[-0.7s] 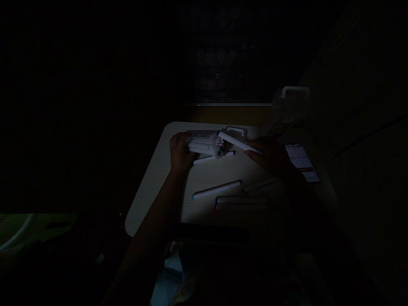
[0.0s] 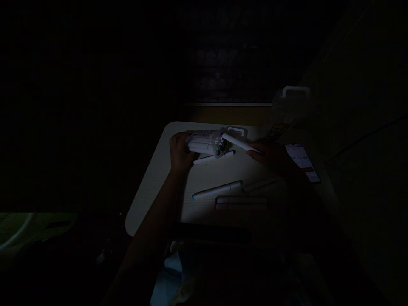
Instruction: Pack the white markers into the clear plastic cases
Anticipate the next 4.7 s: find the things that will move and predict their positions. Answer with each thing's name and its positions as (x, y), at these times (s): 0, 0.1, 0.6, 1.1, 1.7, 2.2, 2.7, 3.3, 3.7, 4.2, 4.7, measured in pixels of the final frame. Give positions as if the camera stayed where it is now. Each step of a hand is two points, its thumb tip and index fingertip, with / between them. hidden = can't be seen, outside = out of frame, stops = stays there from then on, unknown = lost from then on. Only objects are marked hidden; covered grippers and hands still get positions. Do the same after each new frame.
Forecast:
white marker with dark purple ends: (242, 144) (243, 147) (244, 144) (241, 142) (228, 142) (216, 141) hidden hidden hidden hidden hidden
white marker with dark blue ends: (214, 158) (214, 158) (214, 158) (214, 158) (214, 158) (214, 158) (214, 158) (222, 163) (227, 159) (233, 159) (235, 159)
right hand: (249, 152)/(247, 149) (249, 153)/(246, 150) (255, 148)/(247, 139) (253, 144)/(252, 136) (251, 148)/(248, 143) (248, 150)/(243, 148) (235, 167)/(227, 159) (238, 167)/(236, 166) (243, 161)/(239, 158) (245, 157)/(241, 152) (246, 154)/(243, 150)

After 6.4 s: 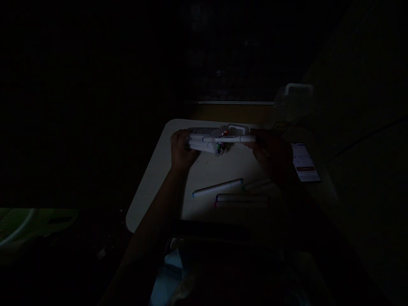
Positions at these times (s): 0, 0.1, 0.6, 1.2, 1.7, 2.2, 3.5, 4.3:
white marker with dark blue ends: (232, 139) (228, 140) (227, 140) (223, 140) (214, 142) (213, 141) hidden hidden
right hand: (250, 143)/(245, 135) (248, 147)/(241, 139) (250, 146)/(247, 141) (248, 146)/(243, 142) (237, 159)/(226, 143) (235, 161)/(226, 143) (229, 171)/(216, 153) (234, 164)/(223, 146)

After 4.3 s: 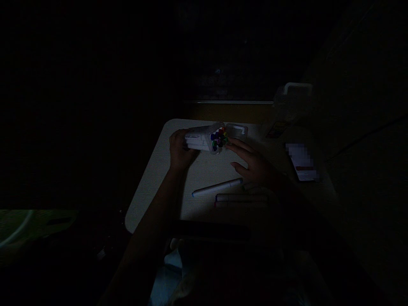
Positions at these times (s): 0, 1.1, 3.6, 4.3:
clear plastic case full of markers: (205, 138) (193, 125) (191, 125) (189, 124)
second clear plastic case with white handle: (289, 110) (289, 110) (282, 116) (274, 119)
left hand: (200, 147)/(189, 131) (200, 145)/(194, 135) (198, 142)/(194, 135) (193, 149)/(191, 155)
right hand: (233, 163)/(222, 146) (234, 163)/(223, 148) (269, 133)/(287, 116) (259, 139)/(271, 124)

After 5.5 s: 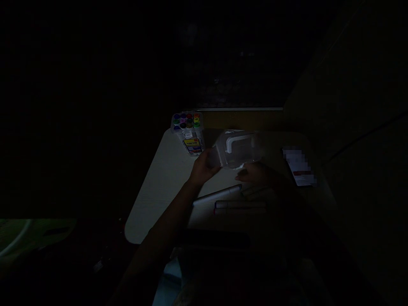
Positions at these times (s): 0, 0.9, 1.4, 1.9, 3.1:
second clear plastic case with white handle: (231, 150) (229, 144) (228, 141) (228, 143) (233, 150)
white marker with light blue ends: (217, 195) (214, 194) (221, 183) (235, 170) hidden
white marker with pink-red ends: (240, 211) (238, 206) (244, 194) (254, 187) (256, 188)
white marker with dark ends: (240, 204) (239, 200) hidden hidden (264, 187)
right hand: (236, 179)/(232, 170) (223, 208)/(216, 192) (234, 195)/(223, 182) (242, 181)/(236, 168) (254, 164)/(251, 165)

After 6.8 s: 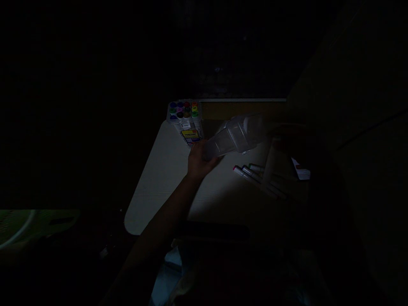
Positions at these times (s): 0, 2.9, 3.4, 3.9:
second clear plastic case with white handle: (232, 138) (233, 146) (231, 143) (231, 142)
white marker with light blue ends: (270, 162) hidden hidden (245, 144)
left hand: (222, 157)/(209, 140) (224, 162)/(217, 143) (221, 159)/(212, 142) (222, 157)/(212, 141)

